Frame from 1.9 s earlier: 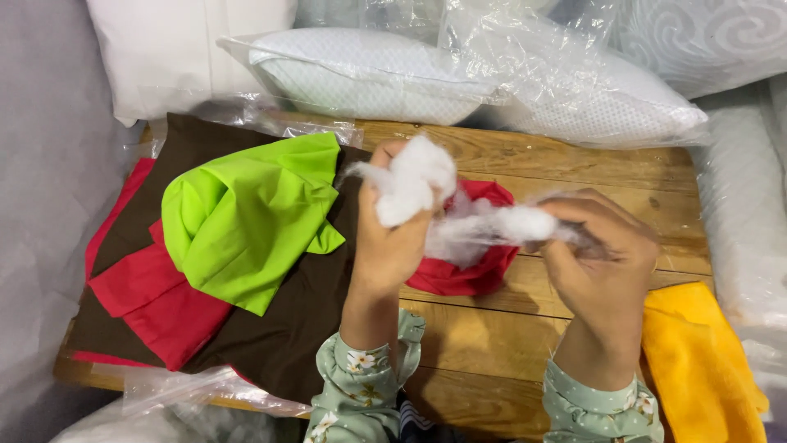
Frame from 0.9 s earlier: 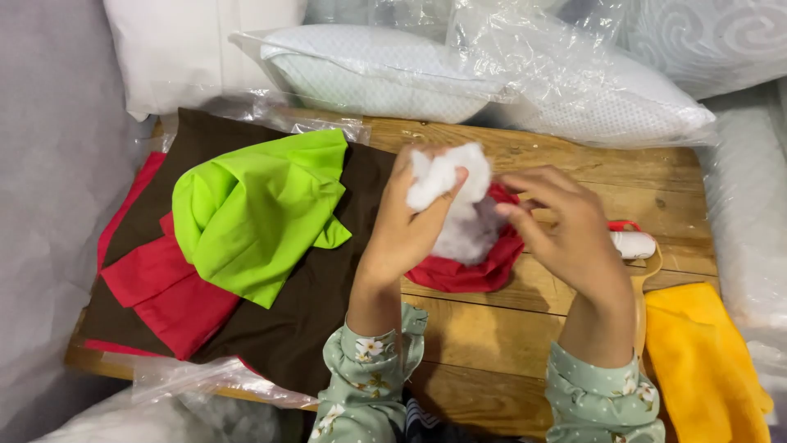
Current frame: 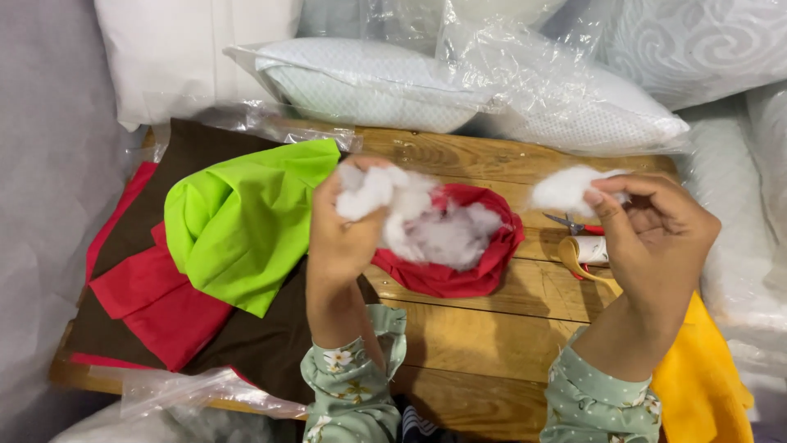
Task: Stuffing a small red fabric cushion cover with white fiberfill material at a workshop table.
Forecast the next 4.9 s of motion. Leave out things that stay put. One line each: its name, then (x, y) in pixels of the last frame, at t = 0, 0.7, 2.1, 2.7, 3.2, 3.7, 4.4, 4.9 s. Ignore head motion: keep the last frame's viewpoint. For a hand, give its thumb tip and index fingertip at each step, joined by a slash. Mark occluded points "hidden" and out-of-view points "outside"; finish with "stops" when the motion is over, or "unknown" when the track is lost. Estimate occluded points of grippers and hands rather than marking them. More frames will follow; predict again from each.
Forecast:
clump of white fiberfill: (375, 194) (463, 216) (419, 194) (454, 217) (421, 203) (434, 206) (482, 184) (481, 177)
left hand: (387, 201)/(390, 172) (485, 219)/(433, 121) (409, 191)/(414, 175) (463, 213)/(471, 205) (442, 205)/(443, 194) (431, 211)/(448, 188) (467, 177)/(487, 163) (473, 186)/(476, 184)
right hand: (585, 191)/(594, 185) (527, 229)/(535, 185) (417, 259)/(415, 255) (467, 223)/(463, 178) (446, 264)/(439, 225) (445, 353)/(424, 326) (506, 181)/(505, 182) (494, 193)/(492, 188)

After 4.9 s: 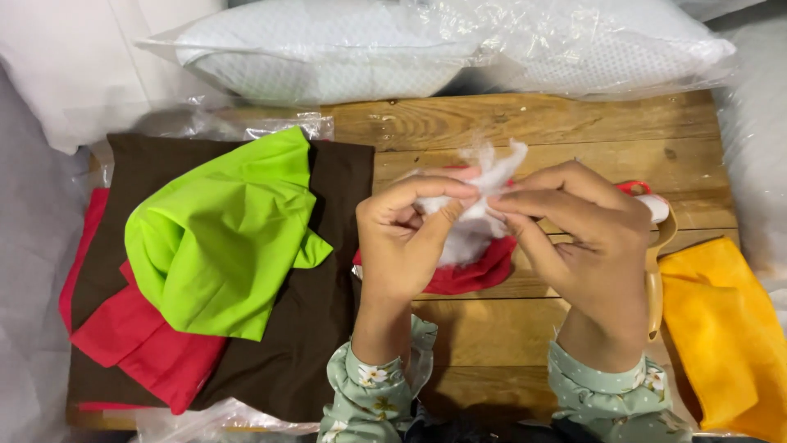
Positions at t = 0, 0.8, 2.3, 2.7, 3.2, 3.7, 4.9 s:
small red fabric cushion cover: (470, 265) (470, 265) (470, 265) (470, 265) (457, 237) (446, 234) (447, 234)
clump of white fiberfill: (480, 185) (418, 178) (379, 225) (446, 212) (429, 238) (423, 240) (443, 241)
left hand: (470, 196)/(474, 195) (400, 195)/(404, 166) (395, 219)/(408, 212) (457, 239)/(442, 180) (407, 226)/(402, 197) (388, 236)/(388, 205) (359, 230)/(387, 233)
right hand: (498, 203)/(494, 199) (480, 214)/(473, 193) (558, 183)/(575, 175) (476, 199)/(491, 197) (433, 249)/(422, 228) (441, 253)/(427, 238) (537, 196)/(531, 178)

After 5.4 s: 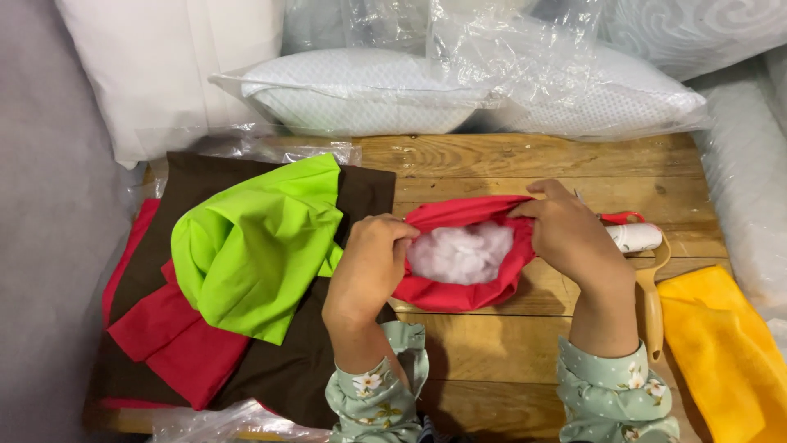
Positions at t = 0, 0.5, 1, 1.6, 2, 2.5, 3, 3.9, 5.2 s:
small red fabric cushion cover: (460, 252) (461, 232) (476, 277) (462, 288) (479, 281) stops
clump of white fiberfill: hidden hidden hidden hidden hidden hidden hidden outside (485, 298)
left hand: (405, 241)/(421, 239) (404, 235)/(415, 217) (419, 276)/(430, 256) (438, 329)/(443, 314) outside outside outside outside (454, 287)/(464, 291)
right hand: (545, 218)/(511, 223) (452, 256)/(440, 240) (483, 303)/(473, 285) (477, 308)/(469, 301) (401, 435)/(383, 431) outside outside outside (515, 288)/(506, 297)

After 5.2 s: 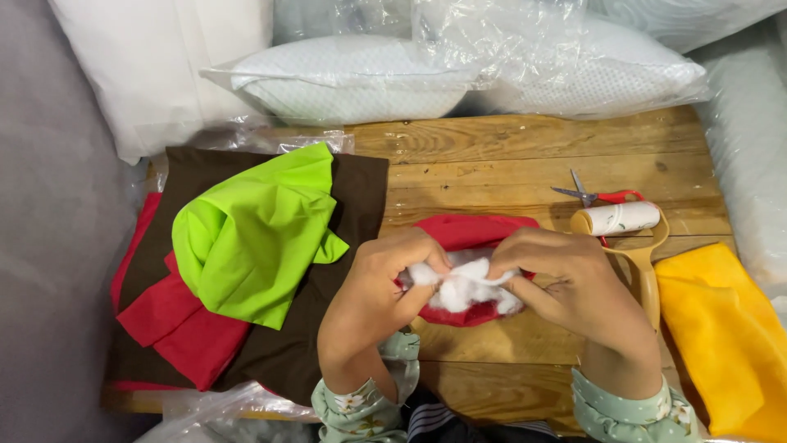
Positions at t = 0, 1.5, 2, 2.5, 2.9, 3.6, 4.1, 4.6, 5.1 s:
clump of white fiberfill: (465, 283) (450, 242) (467, 256) (402, 241) (422, 239) (467, 266) (424, 236) (465, 240) (484, 262)
left hand: (435, 273)/(443, 277) (447, 241)/(449, 221) (458, 247)/(469, 245) (382, 243)/(381, 237) (408, 251)/(440, 222) (440, 262)/(473, 256) (434, 243)/(402, 222) (460, 245)/(464, 234) (445, 261)/(454, 263)
right hand: (496, 273)/(487, 281) (489, 264)/(482, 252) (504, 251)/(492, 250) (530, 240)/(532, 243) (496, 267)/(498, 251) (517, 249)/(498, 255) (487, 256)/(491, 255) (499, 279)/(497, 217) (535, 254)/(520, 261)

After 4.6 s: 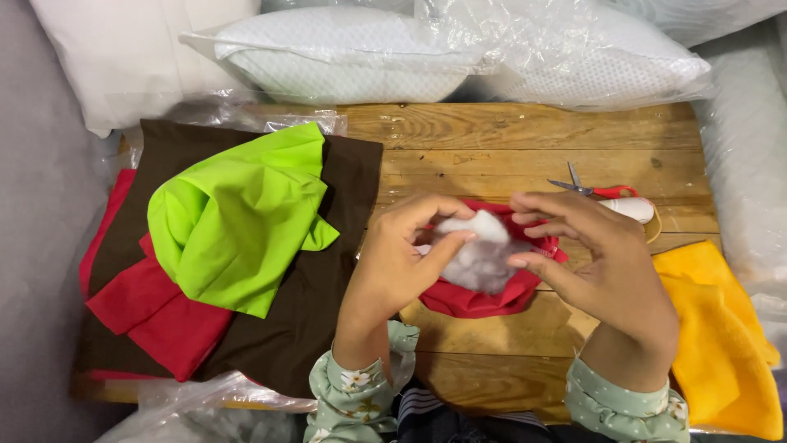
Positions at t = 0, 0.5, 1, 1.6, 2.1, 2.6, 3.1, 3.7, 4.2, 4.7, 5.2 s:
small red fabric cushion cover: (482, 263) (482, 263) (482, 263) (475, 256) (477, 251) (483, 250) (479, 246) (472, 256) (487, 256) (474, 242) (489, 203)
clump of white fiberfill: (473, 229) (493, 252) (543, 207) (461, 257) hidden hidden hidden hidden hidden hidden hidden
left hand: (468, 233)/(472, 222) (453, 249)/(463, 253) (470, 230)/(465, 229) (424, 247)/(429, 236) (466, 249)/(464, 250) (474, 256)/(472, 256) (502, 274)/(494, 271) (444, 275)/(439, 268) (405, 275)/(406, 266) (384, 296)/(391, 287) outside
right hand: (505, 269)/(507, 206) (545, 245)/(529, 251) (566, 217)/(557, 199) (489, 272)/(499, 275) (492, 266)/(490, 268) (490, 264)/(490, 259) (511, 265)/(503, 260) (513, 260)/(516, 258) (566, 248)/(568, 246) (546, 245)/(553, 243) (351, 413)/(349, 409)

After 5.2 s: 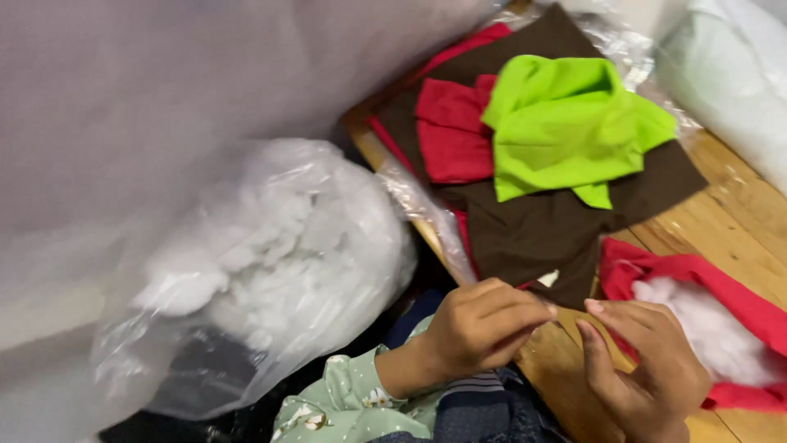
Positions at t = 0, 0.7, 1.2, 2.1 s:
clump of white fiberfill: hidden hidden (296, 243) (652, 268)
left hand: (538, 322)/(553, 313) (375, 360)/(360, 319) (259, 327)/(254, 308) (684, 301)/(673, 258)
right hand: (585, 316)/(597, 311) (301, 252)/(276, 222) (333, 258)/(313, 254) (638, 320)/(652, 324)

